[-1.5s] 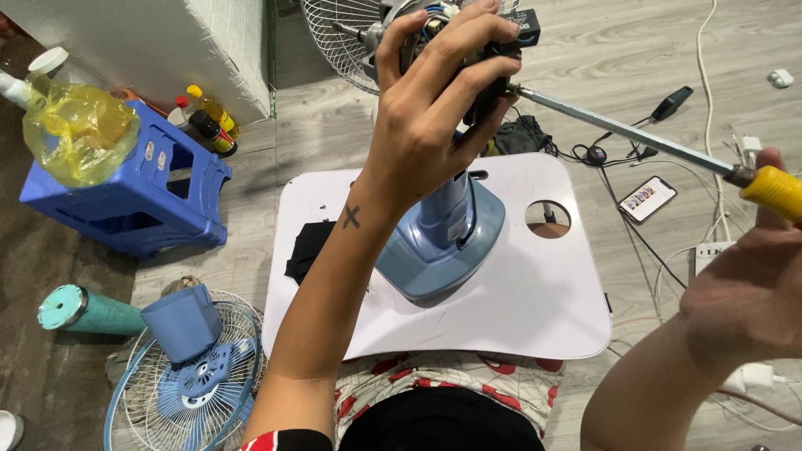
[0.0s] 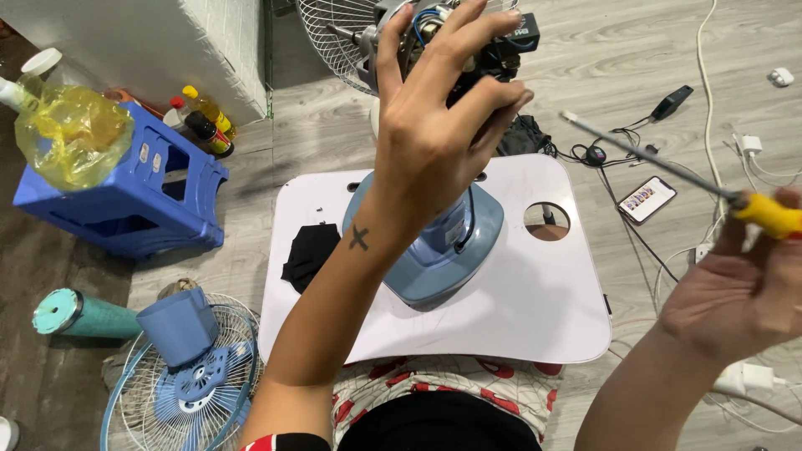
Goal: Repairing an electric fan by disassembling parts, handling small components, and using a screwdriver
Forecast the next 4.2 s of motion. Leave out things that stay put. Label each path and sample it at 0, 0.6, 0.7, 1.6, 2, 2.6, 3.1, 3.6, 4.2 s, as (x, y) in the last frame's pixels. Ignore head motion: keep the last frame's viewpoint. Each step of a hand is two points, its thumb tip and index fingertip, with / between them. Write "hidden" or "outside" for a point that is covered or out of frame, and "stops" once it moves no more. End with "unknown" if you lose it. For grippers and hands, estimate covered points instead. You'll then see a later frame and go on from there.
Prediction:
yellow and red handled screwdriver: (724, 194) (527, 291) (516, 293) (493, 300) (483, 277) stops
small metal screw: hidden hidden hidden (462, 290) (467, 292) (456, 287) (449, 282) stops
strip of green tape: hidden hidden hidden (465, 289) (470, 292) (458, 286) (451, 281) stops
left hand: (529, 88)/(517, 103) (503, 234)/(502, 223) (469, 252)/(464, 233) (469, 306)/(466, 278) (475, 309)/(472, 281) (456, 299)/(452, 279) (441, 289)/(445, 271) (444, 281)/(437, 270) (438, 280)/(440, 269)
right hand: (793, 243)/outside (564, 294)/(586, 264) (552, 295)/(574, 268) (513, 310)/(518, 284) (491, 297)/(504, 285) (455, 294)/(461, 289) (451, 283)/(457, 280) (449, 258)/(450, 274) (462, 254)/(457, 271)

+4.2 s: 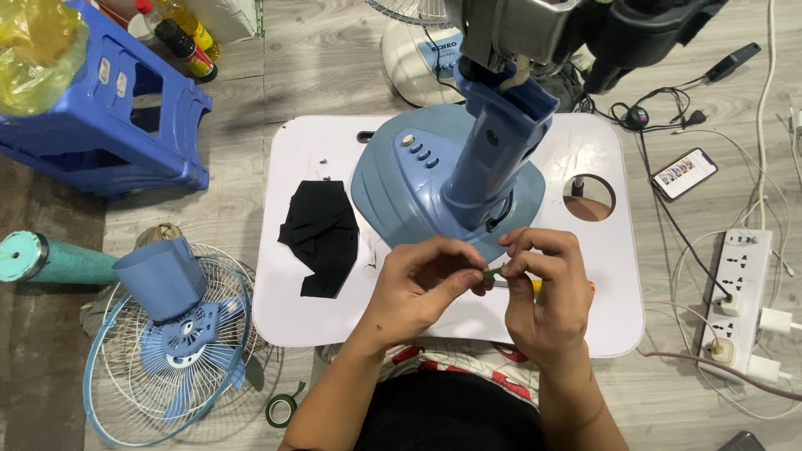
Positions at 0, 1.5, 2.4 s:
small metal screw: (487, 276) (467, 264) (460, 269)
strip of green tape: (494, 273) (521, 266) hidden
left hand: (478, 276)/(482, 263) (455, 264)/(457, 253) (454, 290)/(447, 267)
right hand: (513, 250)/(505, 270) (569, 260)/(583, 263) (458, 294)/(453, 267)

